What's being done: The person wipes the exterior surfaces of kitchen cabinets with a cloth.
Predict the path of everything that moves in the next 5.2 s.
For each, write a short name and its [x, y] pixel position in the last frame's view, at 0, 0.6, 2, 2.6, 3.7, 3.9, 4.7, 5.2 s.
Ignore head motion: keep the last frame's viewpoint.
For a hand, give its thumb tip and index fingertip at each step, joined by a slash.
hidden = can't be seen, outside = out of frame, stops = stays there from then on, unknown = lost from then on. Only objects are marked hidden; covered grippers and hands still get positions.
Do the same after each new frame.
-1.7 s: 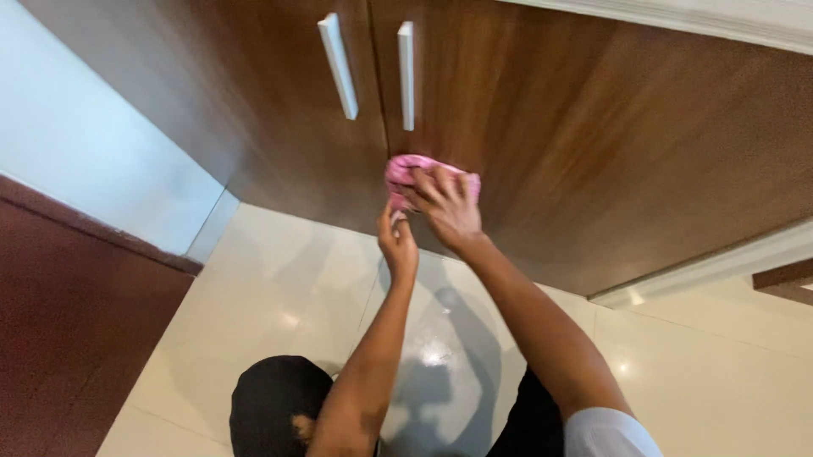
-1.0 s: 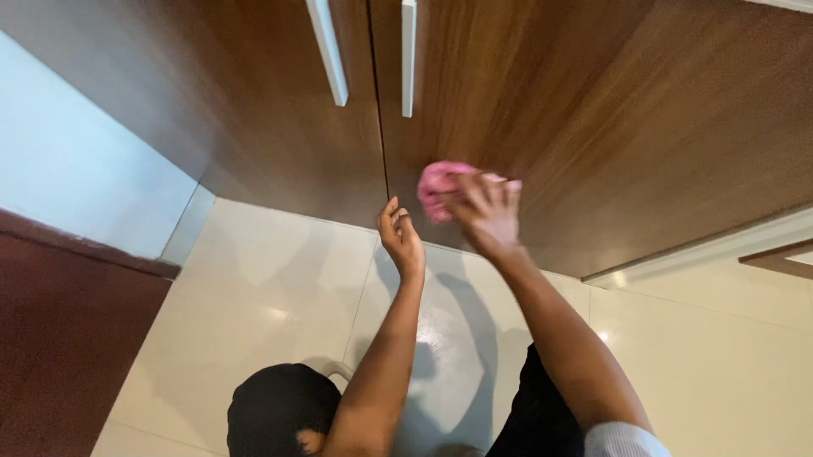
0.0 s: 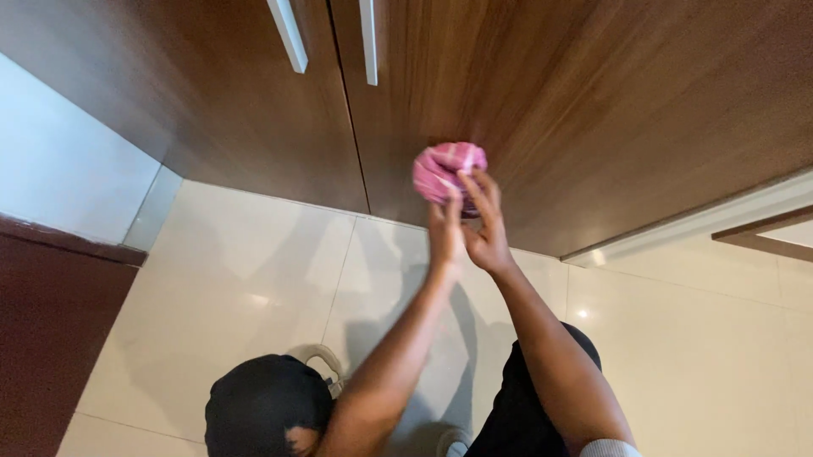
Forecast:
pink striped cloth: [448, 174] [341, 154] [462, 191] [475, 238] [500, 233] [539, 235] [376, 195] [559, 128]
left hand: [454, 190]/[456, 177] [351, 146]/[329, 158] [465, 190]/[452, 181] [430, 239]/[425, 233] [409, 233]/[406, 228] [411, 234]/[410, 229] [376, 198]/[382, 196] [428, 195]/[415, 160]
right hand: [462, 217]/[466, 175] [490, 228]/[475, 192] [482, 207]/[492, 179] [477, 242]/[481, 240] [518, 229]/[512, 232] [567, 241]/[570, 240] [396, 223]/[402, 175] [519, 155]/[559, 144]

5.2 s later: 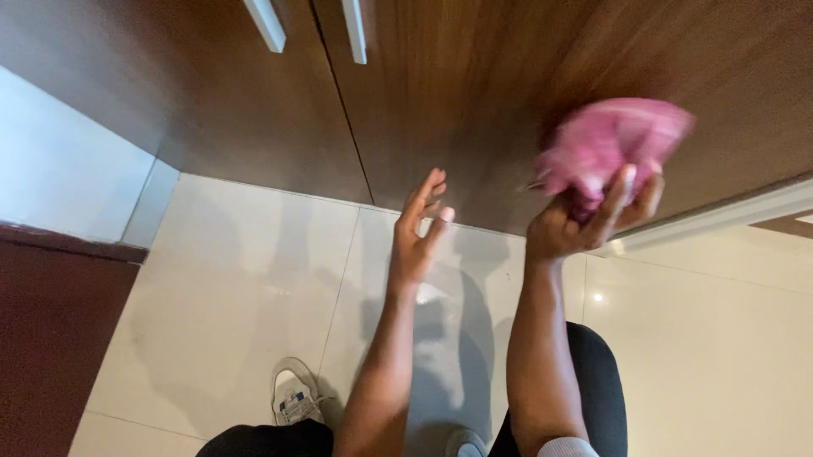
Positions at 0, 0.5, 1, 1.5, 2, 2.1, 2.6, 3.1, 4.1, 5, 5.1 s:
pink striped cloth: [610, 146] [568, 170] [483, 183] [426, 167] [414, 101] [412, 139] [379, 175] outside [391, 143] [326, 154] [362, 194]
left hand: [453, 216]/[437, 173] [415, 221]/[413, 205] [407, 221]/[404, 211] [374, 222]/[373, 212] [375, 220]/[370, 210] [367, 220]/[362, 211] [402, 206]/[407, 189] [364, 197]/[345, 166] [353, 210]/[332, 190] [325, 229]/[312, 214] [325, 226]/[312, 214]
right hand: [557, 173]/[611, 166] [517, 178]/[542, 162] [471, 198]/[477, 179] [422, 193]/[416, 184] [406, 153]/[394, 126] [411, 168]/[402, 155] [392, 201]/[397, 155] [392, 31]/outside [392, 167]/[379, 148] [350, 180]/[333, 167] [371, 214]/[354, 202]

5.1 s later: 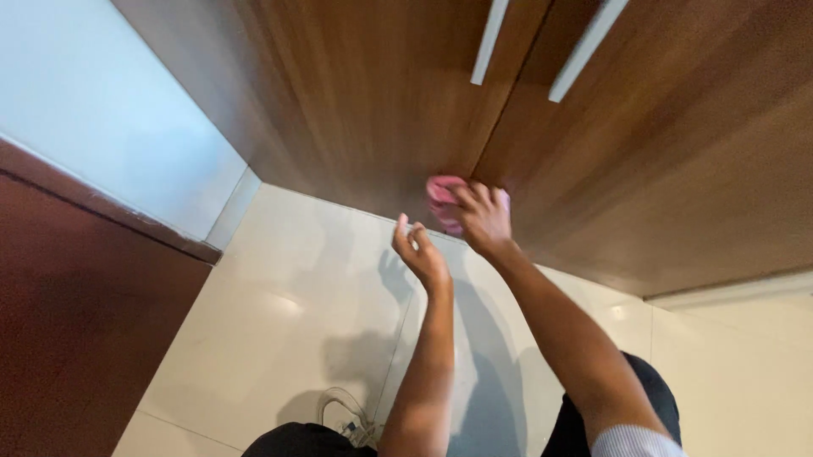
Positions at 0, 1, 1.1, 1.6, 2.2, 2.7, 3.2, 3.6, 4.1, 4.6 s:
pink striped cloth: [453, 203] [436, 215] [431, 207] [456, 96] outside [498, 55] [487, 201] [469, 244] [464, 151] [445, 158]
left hand: [416, 227]/[403, 215] [432, 214]/[416, 205] [432, 200]/[411, 203] [476, 112]/[428, 90] [583, 24]/outside [510, 73]/[488, 47] [453, 227]/[454, 195] [447, 246]/[458, 240] [386, 217]/[414, 198] [374, 221]/[391, 217]
right hand: [458, 223]/[444, 209] [459, 244]/[448, 210] [455, 255]/[448, 203] [535, 213]/[559, 173] [583, 192]/[600, 175] [522, 228]/[534, 202] [489, 220]/[519, 187] [459, 268]/[494, 235] [460, 176]/[463, 159] [441, 190]/[431, 162]

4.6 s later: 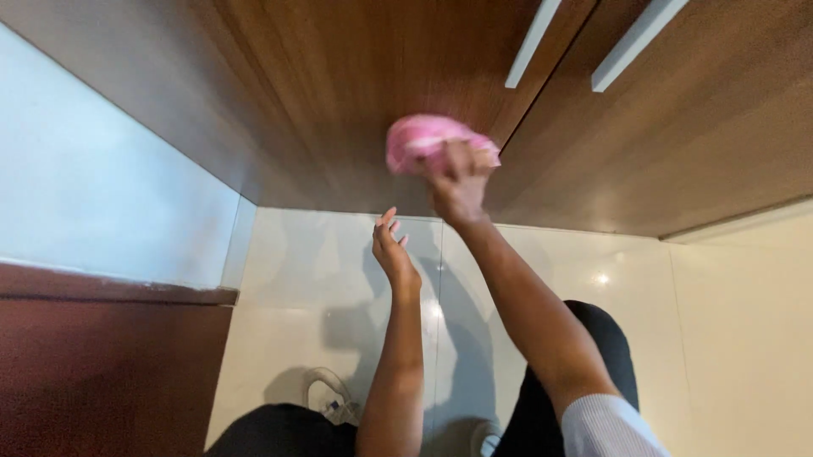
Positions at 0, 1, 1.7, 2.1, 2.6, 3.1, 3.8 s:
pink striped cloth: [436, 145] [524, 205] [466, 217] [407, 195] [422, 164] [443, 83] [482, 48]
left hand: [381, 225]/[396, 215] [412, 230]/[417, 222] [382, 240]/[388, 232] [364, 221]/[356, 204] [419, 191]/[389, 154] [473, 101]/[437, 71] [500, 93]/[510, 54]
right hand: [439, 177]/[424, 153] [531, 204]/[539, 195] [466, 209]/[459, 204] [411, 202]/[422, 190] [424, 196]/[450, 152] [533, 205]/[528, 154] [475, 223]/[469, 190]

